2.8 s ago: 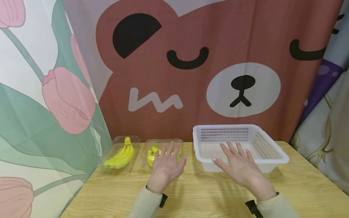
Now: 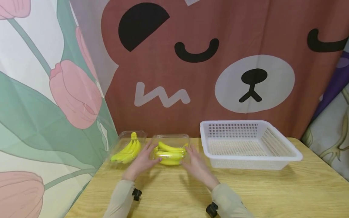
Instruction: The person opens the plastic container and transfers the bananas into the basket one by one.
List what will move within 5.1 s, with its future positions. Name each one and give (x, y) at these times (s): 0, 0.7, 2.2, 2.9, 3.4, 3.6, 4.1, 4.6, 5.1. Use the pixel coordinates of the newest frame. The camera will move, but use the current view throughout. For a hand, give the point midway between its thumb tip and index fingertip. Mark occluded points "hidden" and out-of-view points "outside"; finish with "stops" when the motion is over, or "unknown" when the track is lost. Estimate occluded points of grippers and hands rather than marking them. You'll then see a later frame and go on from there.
clear plastic clamshell container: (170, 150) (172, 153) (171, 153) (173, 152) (173, 152) (173, 152) (174, 151) (173, 150) (173, 141)
left hand: (161, 151) (162, 157) (153, 153) (154, 153) (154, 153) (156, 154) (157, 153) stops
right hand: (184, 153) (188, 159) (189, 157) (190, 156) (190, 149) (190, 148) (191, 148) (189, 155) (186, 143)

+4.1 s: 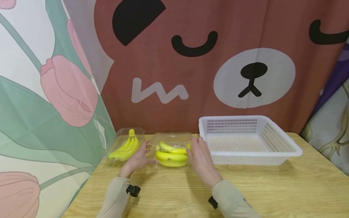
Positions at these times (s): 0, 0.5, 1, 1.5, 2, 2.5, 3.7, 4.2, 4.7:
clear plastic clamshell container: (172, 149) (172, 148) (171, 139) stops
yellow banana bunch with sticker: (171, 159) (171, 159) (171, 159) (171, 159) (171, 159) (171, 159) (168, 155) (169, 154) (169, 150)
right hand: (190, 145) (188, 152) (185, 141) (183, 146) (178, 153) (174, 154) (174, 155) (175, 153) (176, 149)

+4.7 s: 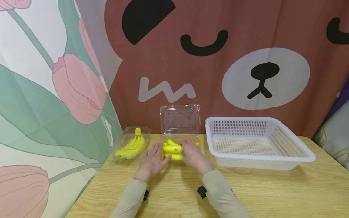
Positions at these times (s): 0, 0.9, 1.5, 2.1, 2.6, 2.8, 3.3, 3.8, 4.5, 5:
yellow banana bunch with sticker: (176, 151) (177, 143) (181, 139) (191, 135) (206, 133) (214, 131) (229, 132) (239, 135) (241, 139) (242, 142)
right hand: (182, 149) (183, 141) (188, 137) (200, 134) (215, 131) (223, 131) (238, 131) (249, 134) (250, 138) (250, 139)

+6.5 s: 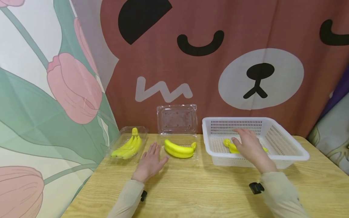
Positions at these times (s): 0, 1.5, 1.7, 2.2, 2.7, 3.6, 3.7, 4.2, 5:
yellow banana bunch: (180, 150) (180, 150) (180, 150) (180, 150) (179, 149) (179, 149) (179, 149) (179, 143) (184, 134)
right hand: (234, 135) (179, 142) (180, 143) (181, 147) (182, 150) (182, 150) (182, 149) (183, 142) (188, 133)

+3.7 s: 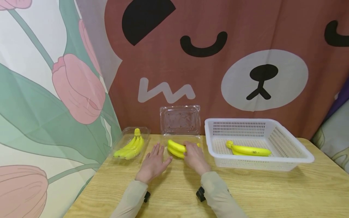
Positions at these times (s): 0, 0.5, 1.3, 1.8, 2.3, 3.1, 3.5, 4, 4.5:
yellow banana bunch: (182, 150) (182, 144) (186, 135) (189, 134) (198, 133) (220, 131) (229, 131) (241, 133) (250, 136)
right hand: (185, 150) (185, 143) (190, 134) (193, 133) (204, 132) (226, 131) (236, 131) (248, 133) (258, 136)

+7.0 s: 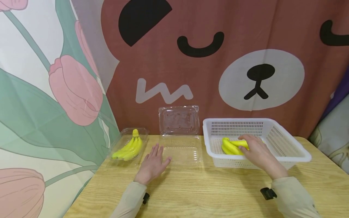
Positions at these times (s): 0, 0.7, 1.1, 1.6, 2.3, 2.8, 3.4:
right hand: (240, 144) (238, 141) (232, 140) (209, 142) (177, 145) (154, 150) (145, 153)

